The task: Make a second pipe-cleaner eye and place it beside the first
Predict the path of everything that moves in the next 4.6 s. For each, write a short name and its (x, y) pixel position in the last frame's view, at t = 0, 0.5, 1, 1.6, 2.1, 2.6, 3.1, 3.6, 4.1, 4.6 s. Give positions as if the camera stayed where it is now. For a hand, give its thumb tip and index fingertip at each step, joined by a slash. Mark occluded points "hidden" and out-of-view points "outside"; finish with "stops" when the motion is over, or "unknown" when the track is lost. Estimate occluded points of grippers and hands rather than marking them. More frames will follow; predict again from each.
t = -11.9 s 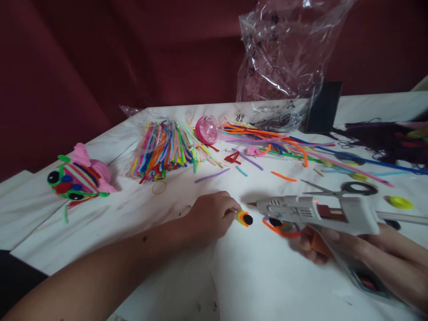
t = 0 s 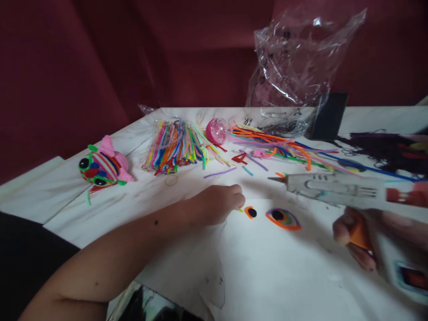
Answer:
left hand: (235, 207)/(236, 211) (240, 209)/(240, 205) (244, 210)/(243, 210) (245, 211)/(247, 209) (239, 208)/(245, 209) (244, 210)/(246, 210) (245, 211)/(247, 210) (236, 205)/(242, 206) (241, 208)/(244, 212) (242, 207)/(246, 210)

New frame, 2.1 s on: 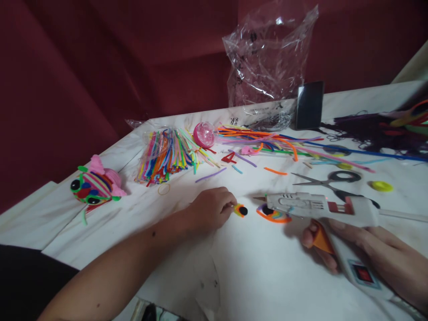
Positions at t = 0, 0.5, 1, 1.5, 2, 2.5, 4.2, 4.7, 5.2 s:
white hot glue gun: (328, 211) (328, 211) (329, 212) (329, 212) (329, 212) (329, 212) outside outside (422, 186)
left hand: (230, 208)/(236, 209) (235, 210)/(238, 209) (236, 210)/(239, 209) (227, 206)/(233, 207) (232, 208)/(236, 212) (233, 207)/(237, 210) (224, 189)/(220, 199) (227, 194)/(222, 200) (204, 170)/(202, 178)
right hand: (325, 221)/(326, 253) (323, 222)/(328, 254) (323, 222)/(321, 251) (322, 225)/(323, 255) (324, 226)/(329, 257) (325, 228)/(328, 258) outside unknown

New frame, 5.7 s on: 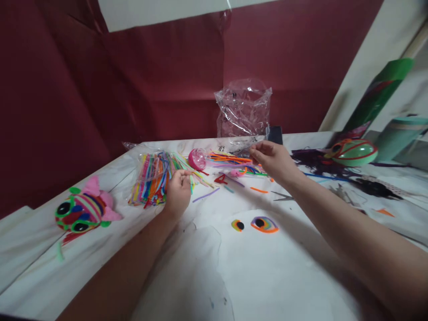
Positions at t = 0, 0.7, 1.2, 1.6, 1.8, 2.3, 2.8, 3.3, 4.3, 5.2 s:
short light blue pipe cleaner piece: (229, 189) (229, 189) (229, 189) (229, 189) (229, 189) (223, 176) (215, 185) (219, 192) (216, 187) (216, 188)
left hand: (189, 178)/(190, 177) (188, 180)/(190, 174) (186, 178)/(187, 177) (194, 183)/(195, 186) (223, 190)/(225, 193) (228, 172)/(224, 178) (222, 183)/(215, 188) (224, 191)/(219, 195) (221, 184)/(216, 188) (218, 187)/(215, 192)
right hand: (248, 151)/(251, 156) (264, 148)/(266, 151) (263, 151)/(264, 153) (267, 146)/(267, 150) (263, 149)/(263, 151) (242, 165)/(240, 171) (224, 187)/(223, 193) (228, 196)/(226, 204) (226, 192)/(224, 193) (235, 178)/(233, 185)

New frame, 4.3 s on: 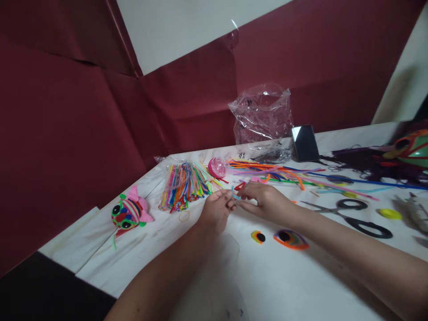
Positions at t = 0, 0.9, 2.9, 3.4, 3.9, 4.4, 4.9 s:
white hot glue gun: (418, 213) (418, 213) (321, 228) (320, 231) (319, 234) (321, 236) (323, 237)
short light blue pipe cleaner piece: (234, 194) (234, 196) (250, 231) (256, 235) stops
left hand: (234, 192)/(231, 195) (233, 195)/(231, 199) (244, 225)/(244, 229) (245, 230)/(248, 233) stops
right hand: (240, 200)/(239, 201) (249, 186)/(249, 192) (310, 241)/(321, 262) (312, 242)/(315, 255) (316, 250)/(326, 271) (318, 253)/(332, 274) (319, 258)/(316, 266)

